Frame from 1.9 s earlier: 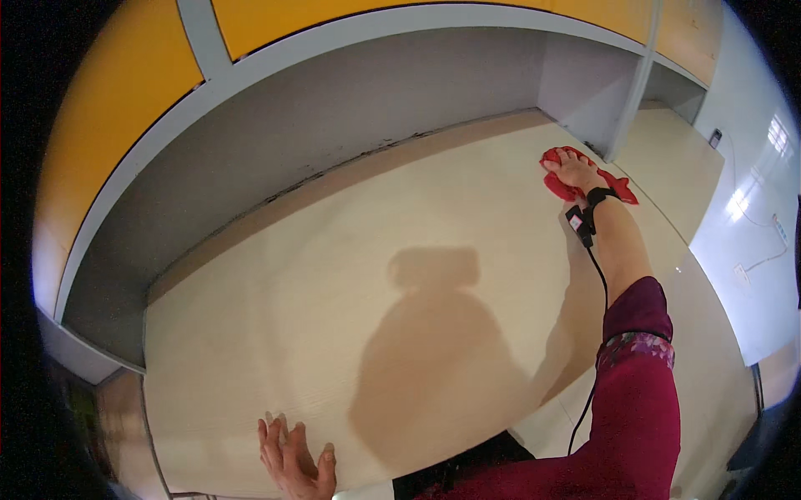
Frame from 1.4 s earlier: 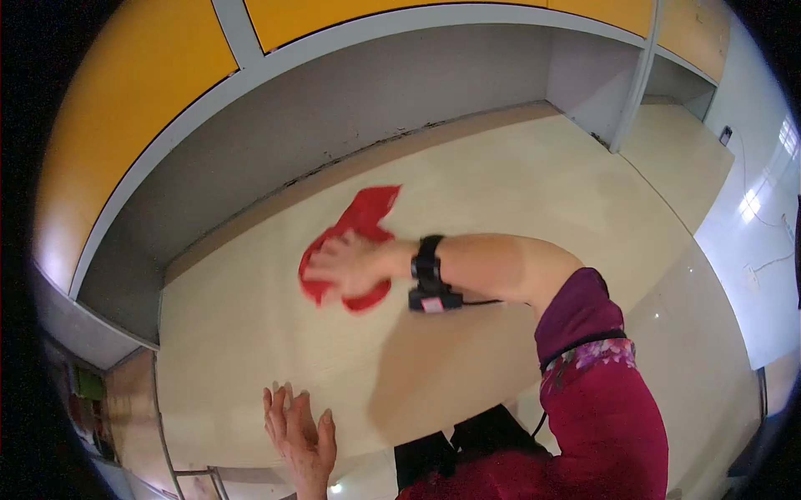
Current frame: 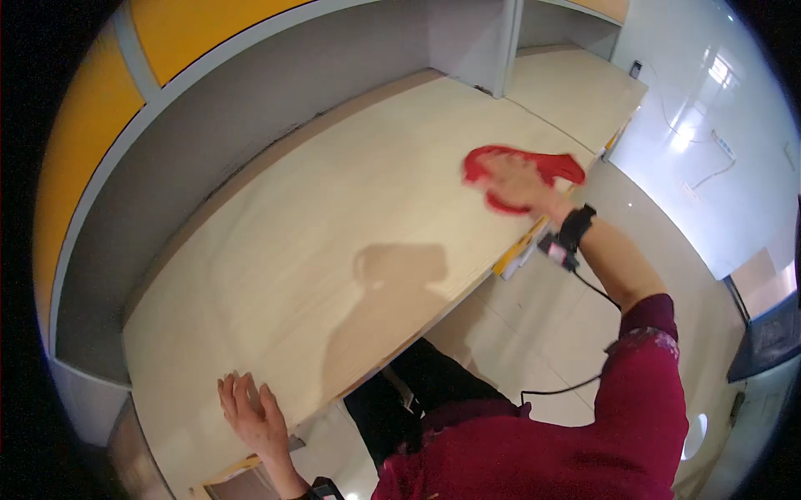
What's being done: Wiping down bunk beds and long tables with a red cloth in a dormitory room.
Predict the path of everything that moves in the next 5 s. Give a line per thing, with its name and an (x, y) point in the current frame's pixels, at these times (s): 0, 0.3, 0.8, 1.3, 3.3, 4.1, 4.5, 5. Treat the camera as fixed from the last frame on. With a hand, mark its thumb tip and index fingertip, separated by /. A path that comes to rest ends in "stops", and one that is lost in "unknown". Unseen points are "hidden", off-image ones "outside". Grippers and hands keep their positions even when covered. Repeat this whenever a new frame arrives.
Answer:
red cloth: (516, 176) (385, 257) (356, 167) (365, 187) (384, 191) (536, 181) (522, 121) (353, 155)
right hand: (484, 186)/(489, 163) (385, 292)/(355, 263) (324, 191)/(332, 163) (353, 214)/(345, 182) (378, 220)/(364, 197) (522, 195)/(519, 170) (493, 116)/(508, 104) (327, 184)/(325, 160)

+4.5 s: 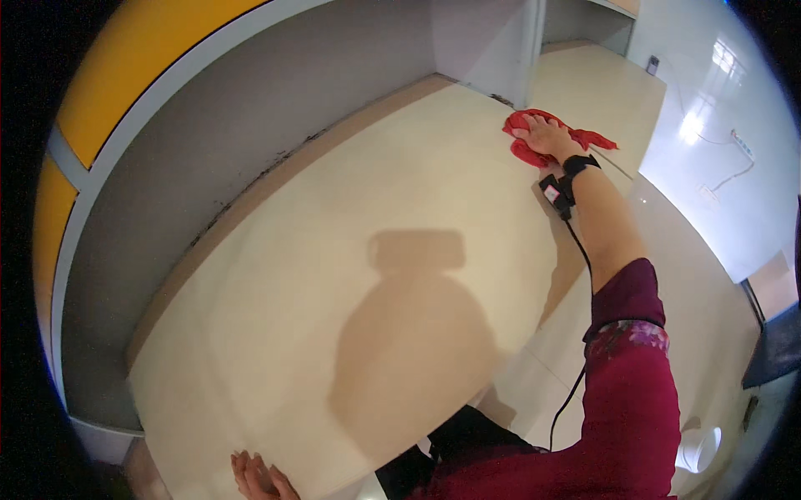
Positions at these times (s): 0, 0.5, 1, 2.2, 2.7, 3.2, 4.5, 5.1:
red cloth: (543, 136) (348, 190) (457, 184) (572, 198) (548, 230) (437, 144) (243, 276) (555, 173)
left hand: (270, 467)/(253, 459) (273, 469)/(260, 458) (280, 473)/(267, 462) (279, 466)/(266, 456) (276, 469)/(263, 458) (284, 473)/(265, 460) (289, 471)/(268, 457) (283, 465)/(265, 452)
right hand: (510, 132)/(525, 116) (321, 229)/(317, 197) (430, 214)/(428, 181) (532, 205)/(544, 178) (530, 251)/(522, 215) (391, 162)/(407, 132) (242, 327)/(225, 301) (520, 189)/(530, 158)

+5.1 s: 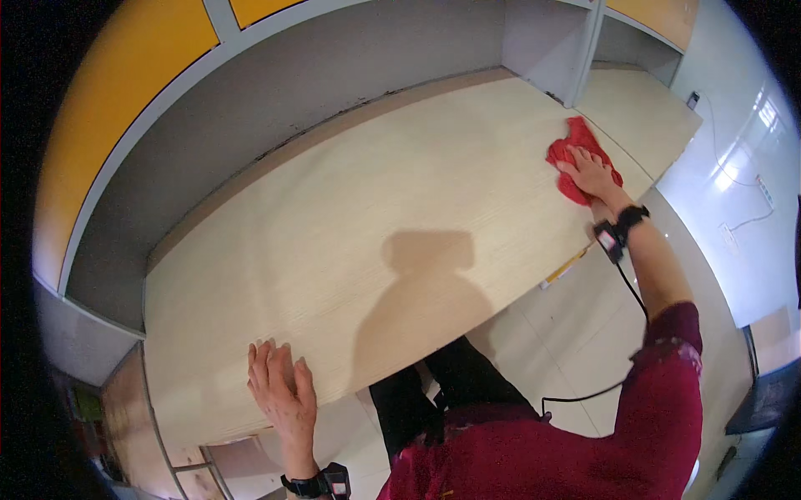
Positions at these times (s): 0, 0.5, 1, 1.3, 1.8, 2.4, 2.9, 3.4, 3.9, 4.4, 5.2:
red cloth: (582, 164) (500, 244) (571, 147) (380, 151) (462, 212) (430, 285) (562, 155) (388, 225) (349, 144) (309, 302) (418, 215)
left hand: (298, 367)/(284, 351) (287, 373)/(277, 360) (293, 372)/(280, 357) (298, 371)/(282, 355) (295, 371)/(279, 354) (289, 370)/(277, 357) (296, 366)/(283, 352) (301, 369)/(285, 353) (311, 376)/(293, 353) (296, 365)/(269, 346) (476, 213)/(444, 179)
right hand: (552, 170)/(563, 149) (507, 280)/(498, 246) (532, 138)/(548, 126) (353, 181)/(353, 157) (458, 235)/(445, 204) (457, 337)/(434, 305) (519, 155)/(534, 136) (394, 244)/(375, 217) (310, 173)/(321, 146) (325, 321)/(298, 309) (547, 198)/(551, 182)

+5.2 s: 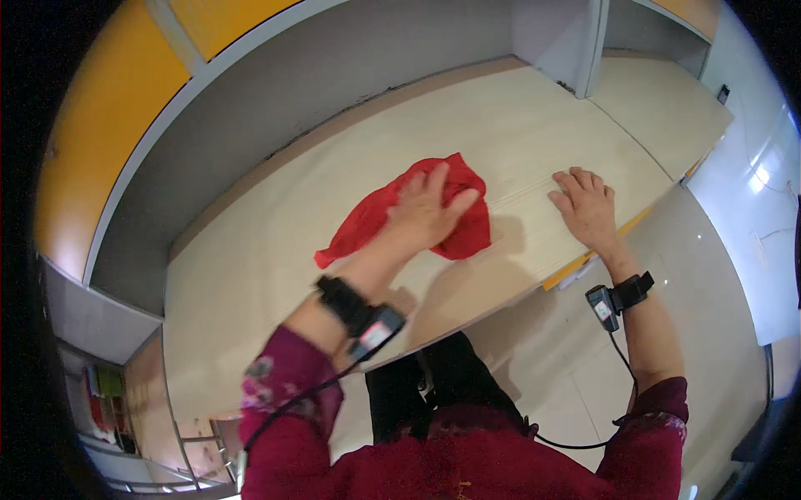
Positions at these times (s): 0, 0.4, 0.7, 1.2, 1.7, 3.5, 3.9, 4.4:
red cloth: (413, 211) (503, 237) (306, 191) (479, 215) (263, 222) (224, 301) (316, 281) (208, 294)
left hand: (473, 211)/(444, 174) (510, 284)/(528, 241) (331, 189)/(314, 169) (504, 268)/(504, 222) (299, 199)/(275, 197) (240, 305)/(221, 291) (351, 319)/(334, 277) (224, 279)/(206, 275)
right hand: (559, 196)/(565, 178) (563, 196)/(567, 181) (559, 194)/(562, 179) (575, 191)/(575, 173) (571, 191)/(575, 178) (580, 188)/(582, 176) stops

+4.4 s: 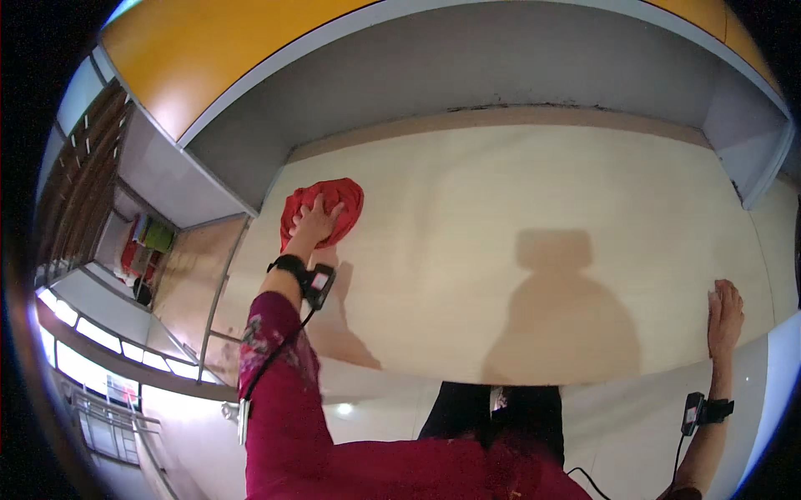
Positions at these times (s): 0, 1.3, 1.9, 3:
red cloth: (322, 214) (337, 229) (254, 286) (264, 261)
left hand: (349, 207)/(327, 194) (390, 227)/(368, 205) (271, 288)/(253, 275) (260, 242)/(247, 225)

